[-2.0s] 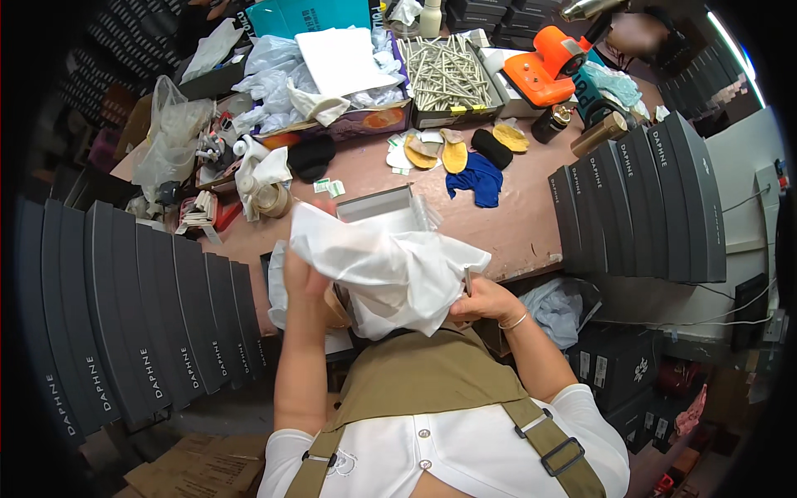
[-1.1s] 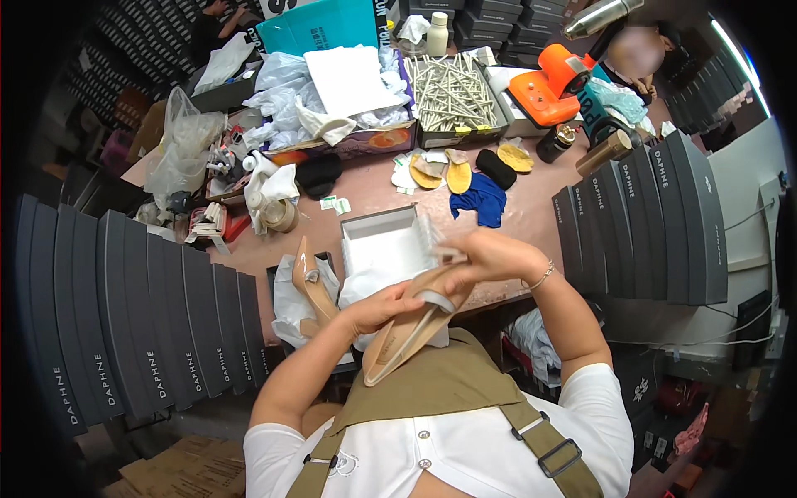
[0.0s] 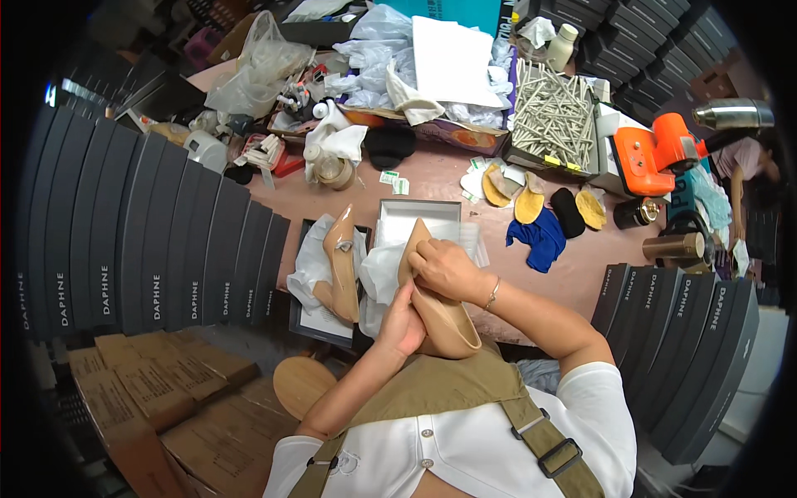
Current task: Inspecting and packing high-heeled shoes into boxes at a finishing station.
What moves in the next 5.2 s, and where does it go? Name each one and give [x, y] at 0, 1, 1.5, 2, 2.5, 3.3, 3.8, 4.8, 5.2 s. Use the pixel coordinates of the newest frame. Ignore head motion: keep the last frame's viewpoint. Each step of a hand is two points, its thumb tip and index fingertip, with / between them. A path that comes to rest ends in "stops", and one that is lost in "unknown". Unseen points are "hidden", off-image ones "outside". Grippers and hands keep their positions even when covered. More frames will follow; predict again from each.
nude patent high-heeled shoe: [436, 299] [390, 307] [395, 310] [361, 281] [358, 316] [374, 319] [347, 309] [353, 318] [356, 296]
left hand: [409, 278]/[424, 271] [360, 284]/[386, 278] [369, 287]/[393, 284] [337, 283]/[353, 267] [310, 302]/[328, 280] [358, 227]/[371, 243] [331, 236]/[353, 238] [327, 284]/[352, 272] [325, 281]/[355, 274]
right hand: [421, 276]/[424, 264] [385, 285]/[389, 281] [392, 287]/[394, 282] [374, 264]/[384, 230] [345, 321]/[351, 250] [370, 317]/[363, 283] [337, 283]/[347, 264] [424, 249]/[416, 234] [431, 238]/[428, 228]

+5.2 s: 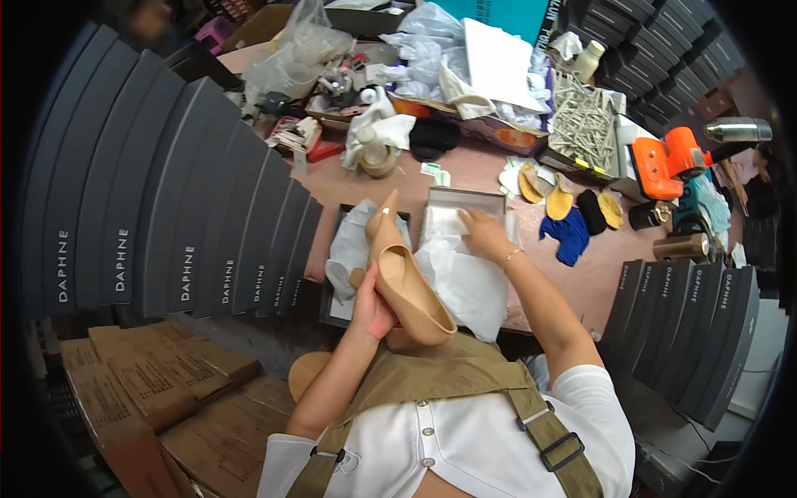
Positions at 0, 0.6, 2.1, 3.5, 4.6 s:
nude patent high-heeled shoe: [406, 280] [418, 290] [416, 292] [424, 293] [473, 291]
crumpled tissue wad: hidden hidden hidden [437, 270] [473, 265]
white foam toe insert: [446, 223] [450, 250] [406, 266] [416, 256] [473, 255]
left hand: [375, 264]/[404, 258] [391, 267]/[424, 264] [405, 279]/[415, 273] [404, 268]/[420, 265] [463, 289]/[455, 262]
right hand: [467, 229]/[463, 219] [460, 247]/[463, 247] [440, 230]/[448, 229] [451, 271]/[454, 249] [466, 274]/[482, 209]

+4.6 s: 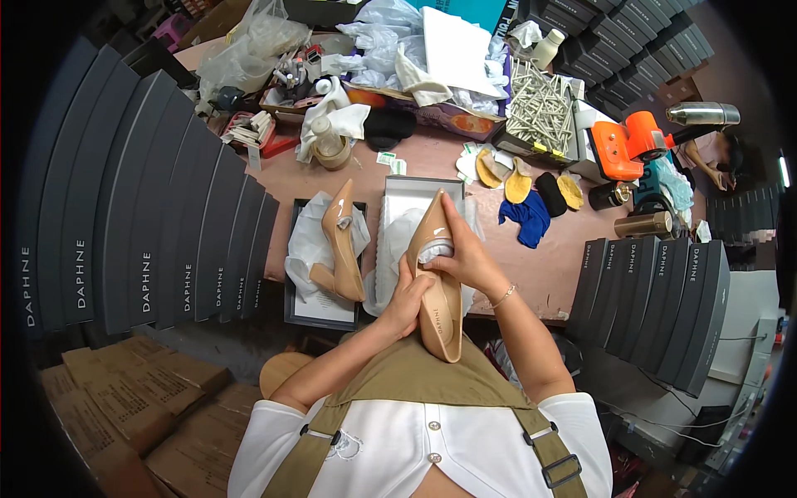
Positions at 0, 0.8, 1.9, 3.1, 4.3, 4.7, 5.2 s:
nude patent high-heeled shoe: [437, 280] [433, 231] stops
nude patent high-heeled shoe: [341, 243] [345, 293] [380, 286] [380, 274] [401, 264] [422, 309] [377, 263]
crumpled tissue wad: [435, 254] [423, 222] stops
crumpled tissue wad: [344, 223] [336, 267] hidden [448, 256] stops
white foam toe insert: hidden [337, 259] [374, 263] hidden hidden hidden hidden
left hand: [427, 279]/[416, 253] [311, 252]/[342, 251] [345, 245]/[381, 249] [345, 236]/[380, 234] [389, 285]/[397, 221] [393, 326]/[412, 281] [341, 188]/[370, 212]
right hand: [428, 263]/[442, 198] [345, 265]/[351, 224] [414, 267]/[419, 264] [381, 276]/[376, 248] [435, 251]/[408, 220] [452, 326]/[420, 233] [394, 339]/[386, 283]

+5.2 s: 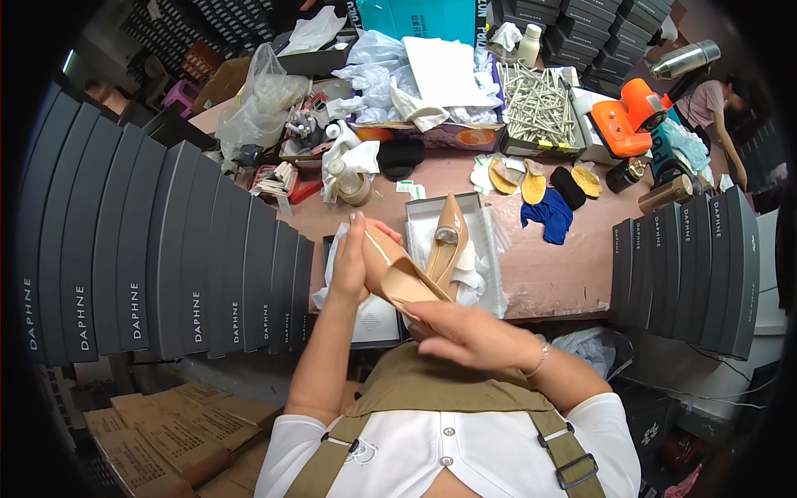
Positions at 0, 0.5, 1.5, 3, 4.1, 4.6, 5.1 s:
nude patent high-heeled shoe: [401, 276] [426, 310] [417, 295] [397, 302] [417, 300] [433, 295] [447, 296]
crumpled tissue wad: [467, 261] [467, 261] [467, 261] [467, 261] [470, 267] [423, 269] [441, 263]
white foam toe insert: hidden hidden hidden [393, 277] [410, 273] [423, 262] [440, 258]
left hand: [360, 215]/[390, 233] [386, 223]/[408, 243] [377, 260]/[416, 264] [384, 278]/[412, 280] [403, 273]/[422, 278] [410, 268]/[427, 266] [438, 272]/[444, 263]
right hand: [422, 341]/[409, 291] [401, 287]/[402, 266] [456, 293]/[448, 289] [473, 267]/[473, 254] [477, 288]/[478, 268] [435, 291]/[432, 273] [452, 264]/[456, 226]

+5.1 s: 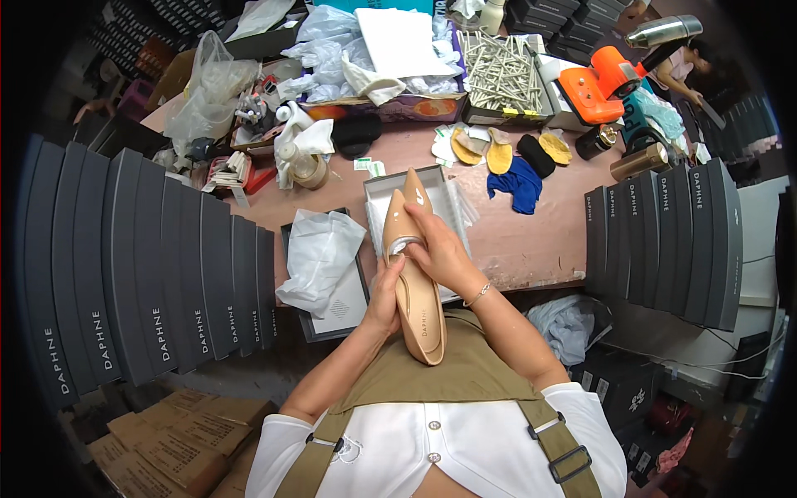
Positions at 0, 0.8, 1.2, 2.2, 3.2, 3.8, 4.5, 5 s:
nude patent high-heeled shoe: [417, 195] [416, 238] [393, 252] [391, 279] [382, 288] [409, 270] [399, 233] [451, 245]
nude patent high-heeled shoe: [413, 280] [484, 247] [520, 237] [454, 259] [444, 269] [438, 229] [493, 218] [493, 218]
crumpled tissue wad: [410, 218] [412, 222] [382, 216] hidden hidden hidden [398, 222] hidden
crumpled tissue wad: [402, 248] [480, 229] hidden hidden hidden hidden [491, 204] [491, 204]
left hand: [401, 256]/[407, 245] [420, 259]/[397, 243] [380, 274]/[396, 263] [403, 297]/[424, 299] [382, 298]/[399, 302] [387, 282]/[380, 259] [397, 267]/[392, 251] [332, 239]/[323, 245]
right hand: [415, 245]/[416, 206] [495, 255]/[498, 239] [529, 251]/[506, 253] [449, 267]/[428, 286] [451, 281]/[434, 273] [452, 271]/[456, 232] [438, 303]/[439, 237] [479, 294]/[464, 255]

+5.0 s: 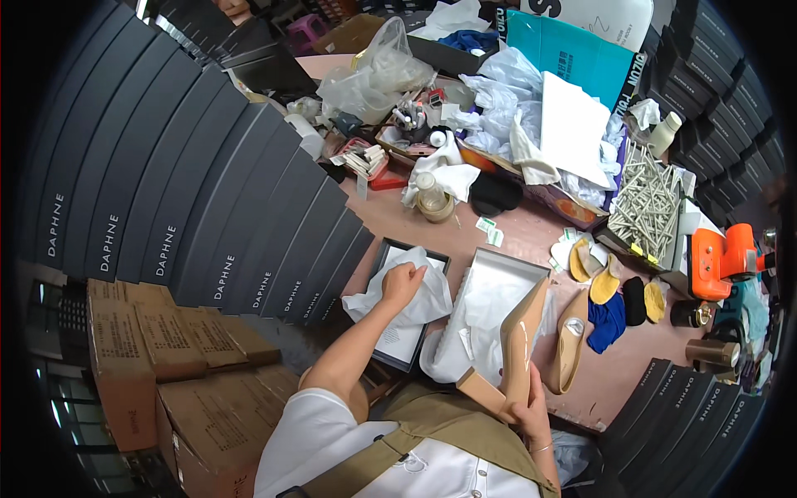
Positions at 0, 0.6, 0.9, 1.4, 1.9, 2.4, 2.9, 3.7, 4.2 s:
nude patent high-heeled shoe: [518, 349] [488, 347] [485, 359] [461, 376] [489, 352] [494, 353] [496, 337] [435, 279] [603, 388]
white shoe dust bag: [479, 324] [479, 324] [479, 324] [479, 324] [479, 324] [479, 324] [479, 324] [479, 324] [517, 289]
white shoe dust bag: [405, 293] [461, 297] [438, 311] [438, 359] [431, 356] [454, 361] [474, 338] [433, 276] [593, 397]
left hand: [423, 271]/[412, 271] [421, 330]/[441, 318] [421, 345]/[446, 328] [416, 407]/[445, 403] [457, 432]/[481, 423] [419, 412]/[410, 370] [433, 364]/[451, 363] [437, 358]/[440, 326] [490, 270]/[496, 262]
right hand: [511, 403]/[522, 360] [508, 357]/[493, 340] [527, 380]/[489, 368] [462, 404]/[464, 379] [527, 379]/[512, 362] [508, 373]/[502, 349] [479, 378]/[495, 348] [474, 417]/[503, 375] [580, 406]/[585, 376]

